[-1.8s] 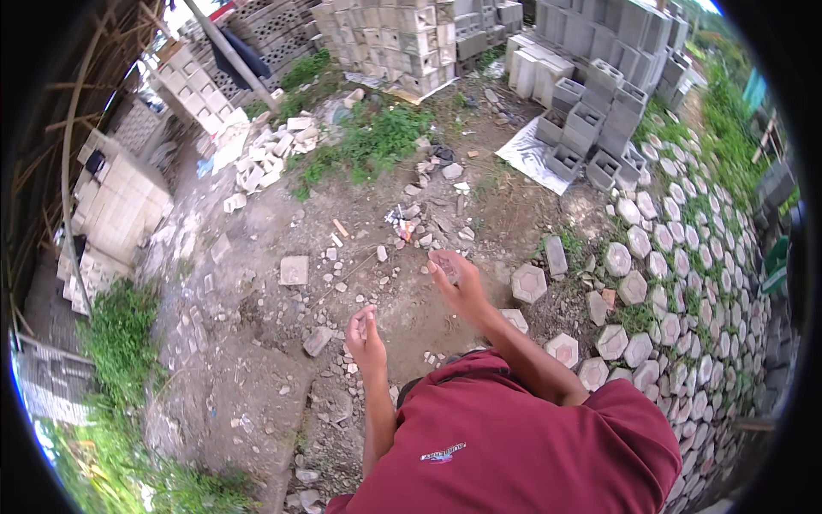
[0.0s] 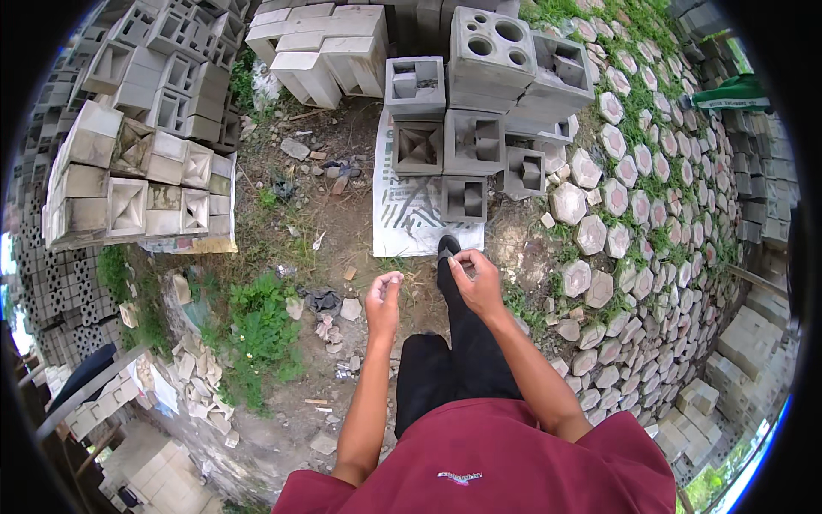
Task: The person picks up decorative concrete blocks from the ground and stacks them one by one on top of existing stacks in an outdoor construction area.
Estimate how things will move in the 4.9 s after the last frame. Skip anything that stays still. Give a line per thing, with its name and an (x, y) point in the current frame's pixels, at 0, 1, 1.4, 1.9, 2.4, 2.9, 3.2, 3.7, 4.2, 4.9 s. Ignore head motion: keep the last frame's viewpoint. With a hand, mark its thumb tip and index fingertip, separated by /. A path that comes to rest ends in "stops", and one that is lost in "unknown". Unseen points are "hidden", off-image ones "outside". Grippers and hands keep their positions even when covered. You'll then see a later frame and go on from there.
concrete block with triangular star pattern: (417, 146) (418, 153) (418, 157) (415, 210) (518, 312) (550, 475) (489, 501) outside outside outside
left hand: (395, 278)/(399, 274) (404, 161)/(395, 169) (402, 172)/(398, 174) (377, 230)/(386, 231) (450, 319)/(471, 275) (547, 448)/(556, 434) (506, 472)/(508, 454) outside/(490, 509) outside outside
right hand: (455, 262)/(459, 262) (432, 161)/(432, 172) (430, 173)/(430, 178) (446, 240)/(446, 241) (524, 383)/(524, 373) outside outside/(464, 509) outside outside outside

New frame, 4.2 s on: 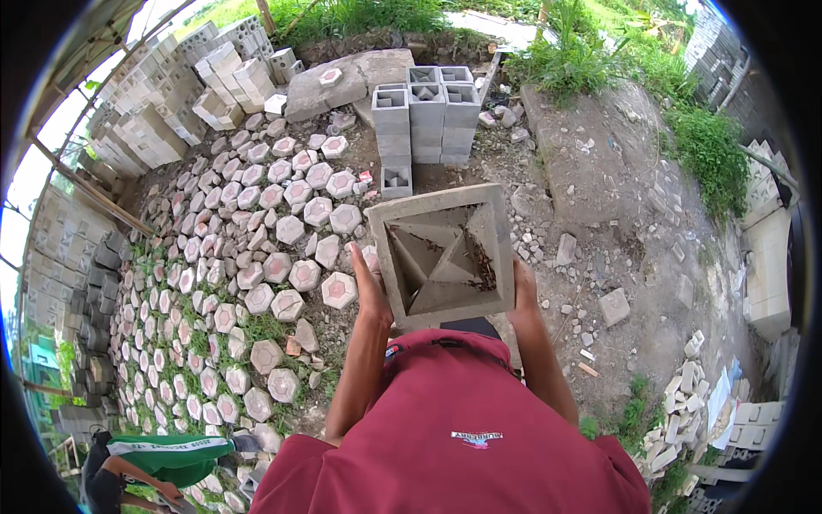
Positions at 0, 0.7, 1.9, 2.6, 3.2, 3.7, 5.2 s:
concrete block with triangular star pattern: (443, 257) (417, 125) (395, 59) (385, 78) (388, 95) (383, 92) (391, 83)
left hand: (350, 245)/(399, 242) (379, 130)/(388, 132) (384, 50)/(375, 58) (372, 77)/(372, 82) (375, 96)/(375, 99) (373, 103)/(371, 105) (378, 85)/(377, 89)
right hand: (514, 253)/(494, 250) (449, 108)/(447, 109) (414, 59)/(413, 63) (400, 70)/(405, 74) (401, 89)/(406, 89) (388, 75)/(392, 69) (401, 73)/(406, 71)

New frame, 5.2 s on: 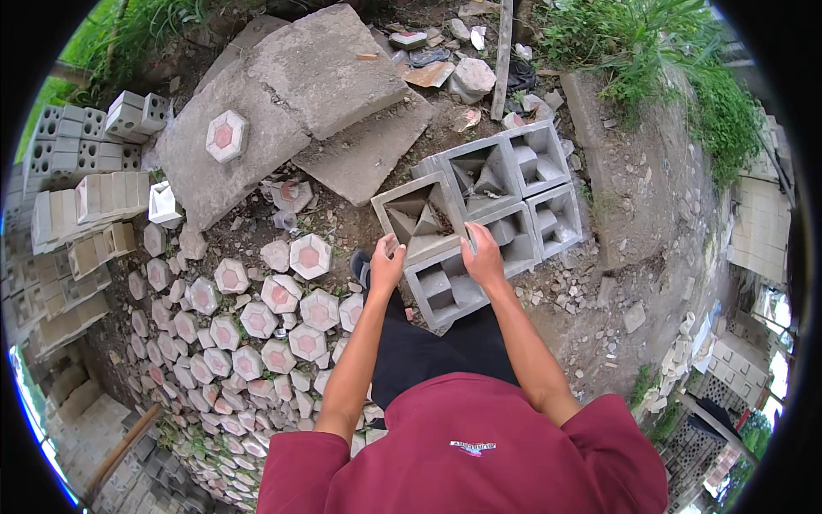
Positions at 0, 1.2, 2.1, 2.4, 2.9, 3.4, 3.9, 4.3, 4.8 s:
left hand: (401, 245)/(390, 234) (648, 357)/(650, 352) (649, 397)/(647, 395) (633, 430)/(630, 428) (600, 473)/(596, 472) outside outside outside outside
right hand: (466, 238)/(470, 222) (636, 408)/(637, 408) (627, 425)/(625, 428) (617, 453)/(614, 455) (585, 488)/(580, 489) outside outside outside outside

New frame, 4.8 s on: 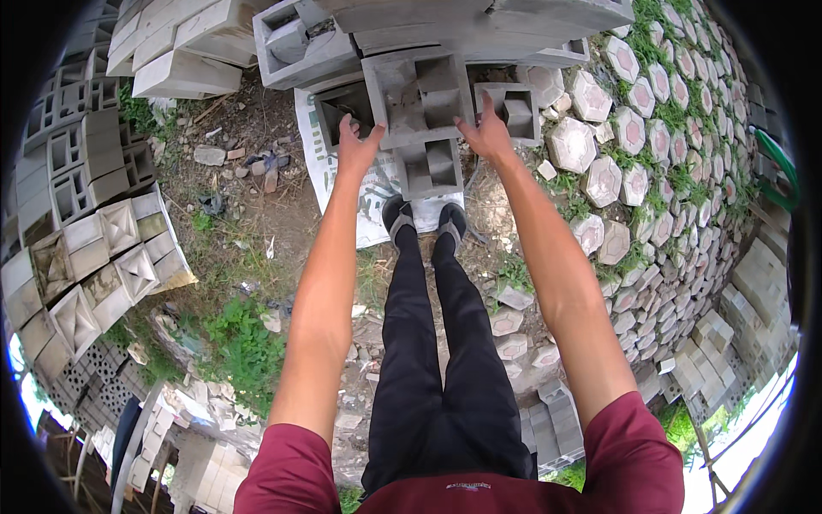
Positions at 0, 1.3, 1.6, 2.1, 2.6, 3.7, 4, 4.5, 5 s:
gray concrete block with square compartments: (419, 96) outside (528, 510) outside outside (528, 499) (549, 490) (565, 475) (559, 429)
left hand: (382, 123)/(345, 115) outside/(453, 412) outside/(535, 472) outside outside (552, 491)/(546, 483) (567, 485)/(563, 475) (588, 469)/(578, 459) (577, 422)/(571, 412)
right hand: (458, 120)/(485, 92) outside/(585, 492) (544, 513)/(543, 478) outside outside (518, 509)/(509, 498) (539, 498)/(529, 490) (558, 486)/(546, 478) (554, 441)/(545, 434)

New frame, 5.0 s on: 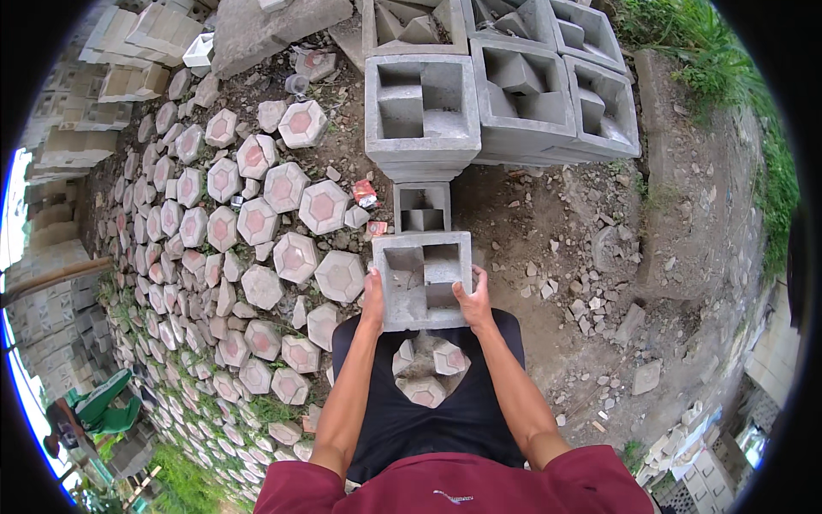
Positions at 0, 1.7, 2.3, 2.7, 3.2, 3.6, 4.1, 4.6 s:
gray concrete block with square compartments: (424, 280) (426, 208) (427, 210) (426, 214) (425, 207) (426, 213) (430, 207) (430, 207)
left hand: (370, 268)/(382, 265) (392, 193)/(403, 199) (392, 196)/(402, 203) (398, 197)/(402, 204) (397, 191)/(403, 202) (399, 196)/(402, 202) (381, 195)/(385, 195) (433, 251)/(442, 254)
right hand: (452, 283)/(470, 264) (466, 190)/(462, 195) (465, 194)/(461, 198) (463, 195)/(459, 200) (463, 191)/(461, 202) (462, 193)/(459, 204) (472, 202)/(472, 201) (590, 315)/(583, 317)

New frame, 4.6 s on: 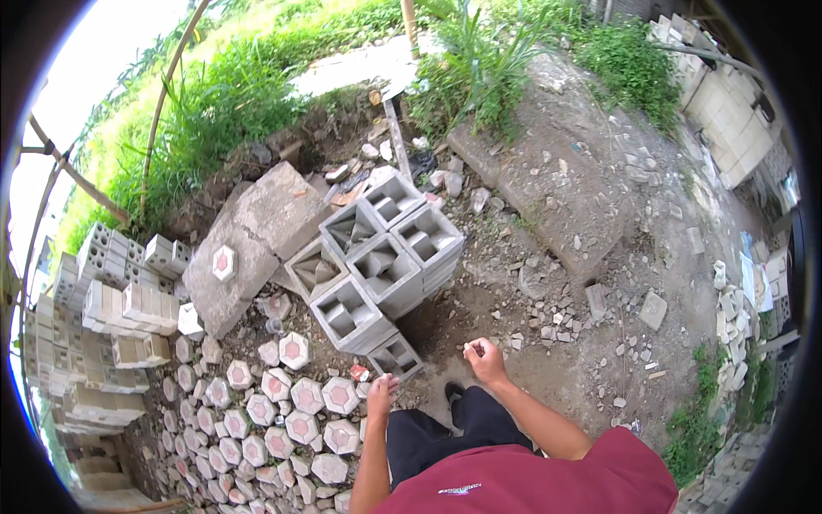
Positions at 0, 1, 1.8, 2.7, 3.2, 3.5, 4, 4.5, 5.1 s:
left hand: (383, 375)/(392, 375) (563, 317)/(561, 321) (672, 374)/(665, 380) (696, 433)/(690, 437) (688, 491)/(681, 494) outside unknown
right hand: (467, 347)/(468, 350) (598, 375)/(590, 374) (658, 432)/(654, 429) (671, 472)/(669, 468) outside outside outside outside outside

